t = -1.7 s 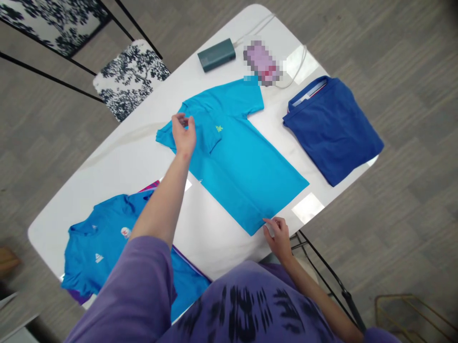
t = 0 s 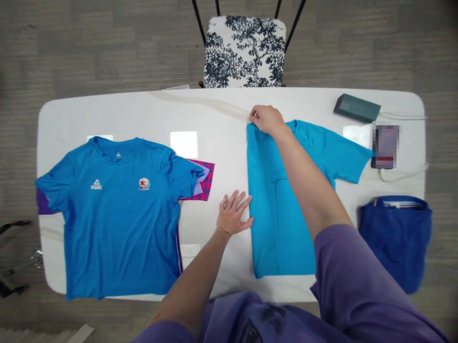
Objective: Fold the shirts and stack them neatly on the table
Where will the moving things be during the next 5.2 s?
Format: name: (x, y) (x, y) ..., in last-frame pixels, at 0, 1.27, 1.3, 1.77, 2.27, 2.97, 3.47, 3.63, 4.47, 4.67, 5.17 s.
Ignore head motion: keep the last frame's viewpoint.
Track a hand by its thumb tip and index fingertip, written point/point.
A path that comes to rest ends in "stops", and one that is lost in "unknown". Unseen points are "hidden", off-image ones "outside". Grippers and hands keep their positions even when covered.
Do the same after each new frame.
turquoise T-shirt with white print: (290, 200) (288, 198) (288, 200) (295, 207) (313, 214) (289, 210) (282, 208) (283, 209) (285, 209) (287, 208) (293, 206)
left hand: (253, 217)/(252, 197) (261, 229)/(255, 204) (262, 230)/(255, 205) (399, 190)/(388, 182) (399, 175)/(392, 168) (302, 158)/(287, 155) (274, 159)/(266, 156) (281, 164)/(268, 153) (330, 126)/(315, 126) (336, 125)/(322, 125) (348, 165)/(343, 144)
right hand: (249, 118)/(253, 119) (338, 286)/(346, 280) (346, 288)/(354, 282) (378, 296)/(374, 289) (382, 296)/(374, 291) (332, 303)/(326, 304) (320, 303)/(314, 304) (317, 302)/(315, 298) (337, 235)/(337, 237) stops

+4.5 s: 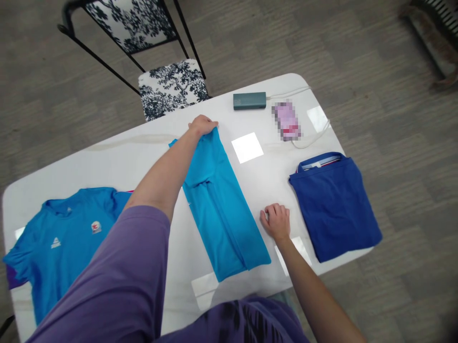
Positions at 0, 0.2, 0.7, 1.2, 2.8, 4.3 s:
turquoise T-shirt with white print: (223, 205) (223, 204) (219, 199) (219, 199) outside (202, 232)
left hand: (219, 124)/(213, 128) (223, 121)/(217, 124) (234, 149)/(229, 134) (230, 149)/(223, 130) outside (172, 214)/(166, 211)
right hand: (264, 212)/(266, 214) (264, 211)/(267, 213) (262, 212)/(266, 215) (262, 214)/(265, 216) outside (218, 202)/(223, 194)

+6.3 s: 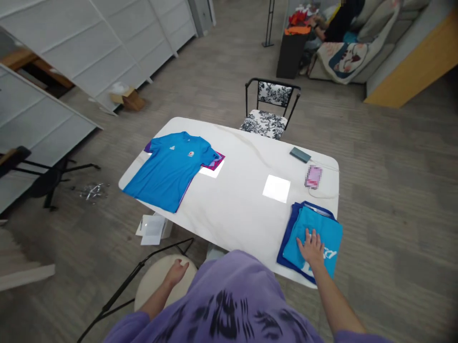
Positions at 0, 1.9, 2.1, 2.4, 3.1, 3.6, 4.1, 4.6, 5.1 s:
blue T-shirt with chest logos: (172, 170) (168, 170) (172, 172) (188, 180) (238, 199) (239, 197) (245, 190) stops
right hand: (291, 235)/(294, 222) (200, 142)/(205, 146) unknown

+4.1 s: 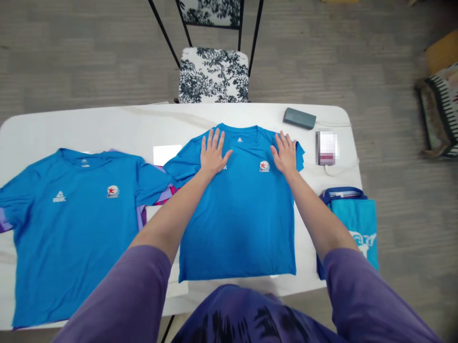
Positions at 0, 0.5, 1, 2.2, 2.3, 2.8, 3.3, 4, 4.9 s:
left hand: (231, 151)/(223, 133) (214, 226)/(204, 208) (214, 227)/(204, 210) (219, 248)/(201, 229) (214, 248)/(198, 228) (193, 173)/(189, 157) (191, 179)/(183, 154) (203, 294)/(201, 275) unknown
right hand: (272, 146)/(275, 134) (297, 174)/(303, 160) (296, 170)/(299, 158) (272, 280)/(286, 263) (269, 275)/(282, 258) (257, 225)/(269, 212) (257, 221)/(269, 208) (274, 244)/(284, 228) (190, 320)/(194, 317)

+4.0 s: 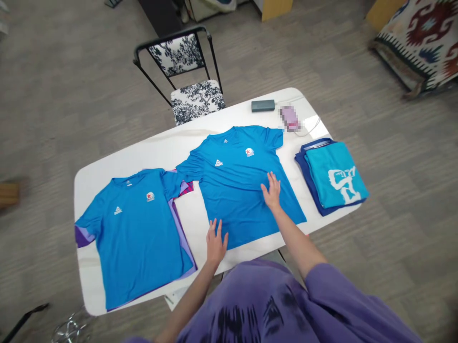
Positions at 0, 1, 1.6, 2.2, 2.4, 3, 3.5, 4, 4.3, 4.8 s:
blue T-shirt with chest logos: (241, 186) (246, 188) (249, 180) (247, 183) (254, 182) (256, 187) (259, 184) (255, 180) stops
right hand: (264, 186)/(269, 174) (224, 256)/(227, 255) (220, 256)/(219, 255) (238, 257)/(232, 249) (251, 255)/(247, 247) (260, 223)/(258, 220) (205, 142)/(211, 140) (204, 135)/(207, 135) (211, 143)/(213, 141) (237, 234)/(235, 217)

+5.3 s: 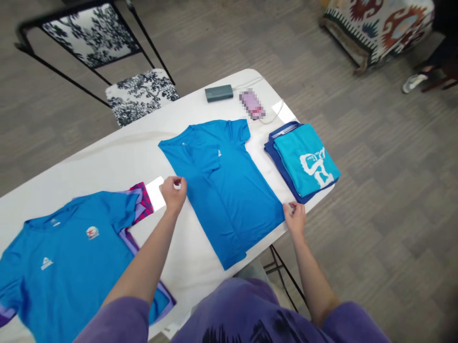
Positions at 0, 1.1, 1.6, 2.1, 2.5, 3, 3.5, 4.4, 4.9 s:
blue T-shirt with chest logos: (225, 189) (219, 197) (216, 199) (216, 194) (217, 193) (217, 193) (217, 193) (232, 220) (231, 219)
left hand: (186, 178)/(186, 178) (192, 146)/(191, 149) (187, 150)/(180, 147) (210, 124)/(206, 123) (205, 120)/(199, 118) (221, 252)/(215, 241) (234, 266)/(230, 256) (231, 298)/(235, 294) (231, 307)/(235, 304)
right hand: (287, 205)/(291, 205) (260, 244)/(258, 243) (255, 223)/(255, 221) (252, 215)/(249, 211) (251, 217)/(249, 211) (248, 222)/(247, 215) (256, 226)/(257, 225) (271, 270)/(263, 270) (272, 261)/(268, 265)

